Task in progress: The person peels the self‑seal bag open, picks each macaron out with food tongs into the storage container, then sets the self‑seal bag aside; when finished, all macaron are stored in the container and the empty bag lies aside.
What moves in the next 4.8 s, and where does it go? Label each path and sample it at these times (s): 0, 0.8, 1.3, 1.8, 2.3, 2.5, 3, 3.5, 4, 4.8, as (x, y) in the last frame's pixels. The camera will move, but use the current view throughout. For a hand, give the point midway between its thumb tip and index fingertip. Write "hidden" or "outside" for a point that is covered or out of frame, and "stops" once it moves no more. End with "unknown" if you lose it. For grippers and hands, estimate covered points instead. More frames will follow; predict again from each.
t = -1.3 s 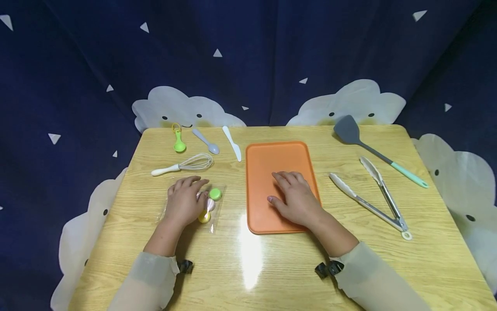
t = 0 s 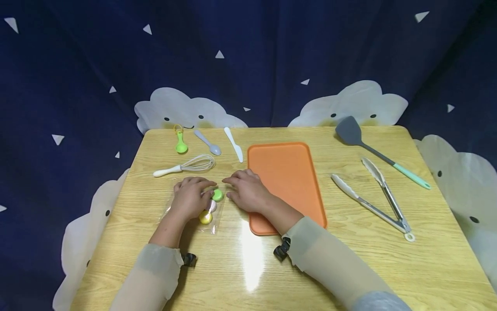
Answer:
right hand: (227, 187) (227, 192) (232, 193) (225, 199) (226, 202) (229, 203) (220, 211) (227, 213) (231, 213) (257, 205)

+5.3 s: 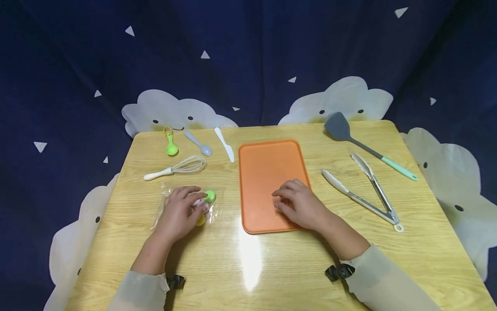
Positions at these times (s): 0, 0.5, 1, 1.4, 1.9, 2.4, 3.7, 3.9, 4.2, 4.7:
metal food tongs: (370, 192) (370, 192) (370, 192) (370, 192) (370, 192) (370, 192) (369, 191) (368, 191) (368, 190) (370, 178)
right hand: (276, 200) (302, 199) (330, 200) (353, 198) (379, 199) (388, 201) (385, 208) (385, 207) (389, 204) (386, 196)

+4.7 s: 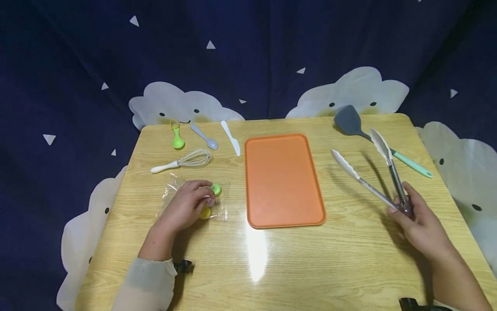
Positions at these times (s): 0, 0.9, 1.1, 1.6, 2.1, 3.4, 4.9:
metal food tongs: (381, 176) (314, 193) (303, 195) (279, 196) (260, 199) (250, 195) (263, 195)
right hand: (397, 195) (333, 203) (323, 204) (299, 203) (279, 204) (267, 199) (280, 202)

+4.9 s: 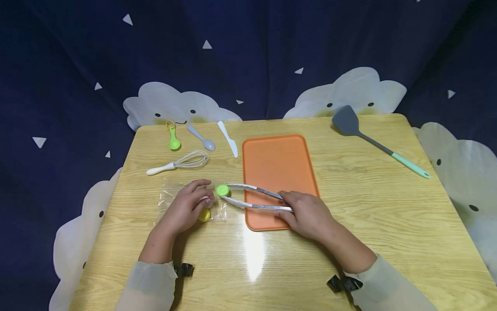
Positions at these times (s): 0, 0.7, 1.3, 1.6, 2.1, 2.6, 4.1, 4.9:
metal food tongs: (262, 199) (276, 188) (287, 177) (290, 175) (291, 175) (286, 180) (254, 206) (244, 205)
green macaron: (223, 190) (240, 175) (255, 163) (259, 162) stops
right hand: (279, 204) (294, 194) (305, 185) (308, 184) (309, 184) (304, 188) (273, 210) (262, 207)

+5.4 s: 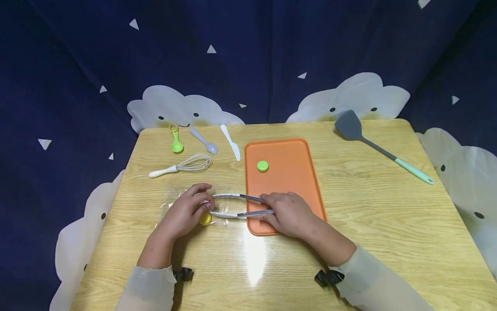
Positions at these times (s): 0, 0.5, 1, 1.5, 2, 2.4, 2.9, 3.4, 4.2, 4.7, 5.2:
metal food tongs: (243, 206) (244, 206) (253, 205) (263, 204) (278, 198) (294, 193) (307, 187) (310, 181) (310, 180) (302, 186) (284, 197)
pale pink macaron: (211, 206) (211, 205) (218, 203) (226, 199) (241, 188) (258, 180) (272, 172) (276, 166) stops
right hand: (262, 208) (264, 208) (273, 209) (283, 208) (299, 204) (316, 201) (328, 195) (330, 188) (329, 188) (321, 194) (303, 202)

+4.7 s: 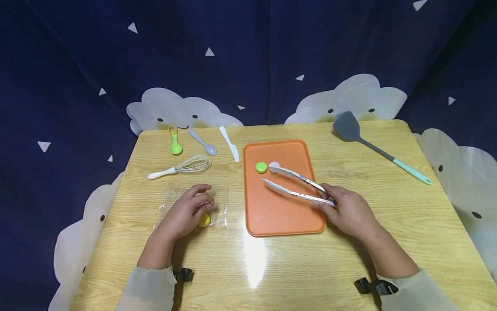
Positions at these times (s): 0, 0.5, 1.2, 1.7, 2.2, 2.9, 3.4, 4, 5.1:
metal food tongs: (301, 187) (283, 198) (258, 209) (247, 208) (239, 206) (230, 203) (233, 204) (250, 208) (279, 203)
pale pink macaron: hidden hidden hidden hidden hidden hidden hidden (217, 204) (244, 191)
right hand: (320, 194) (301, 203) (277, 211) (265, 211) (257, 209) (248, 207) (252, 209) (268, 212) (300, 208)

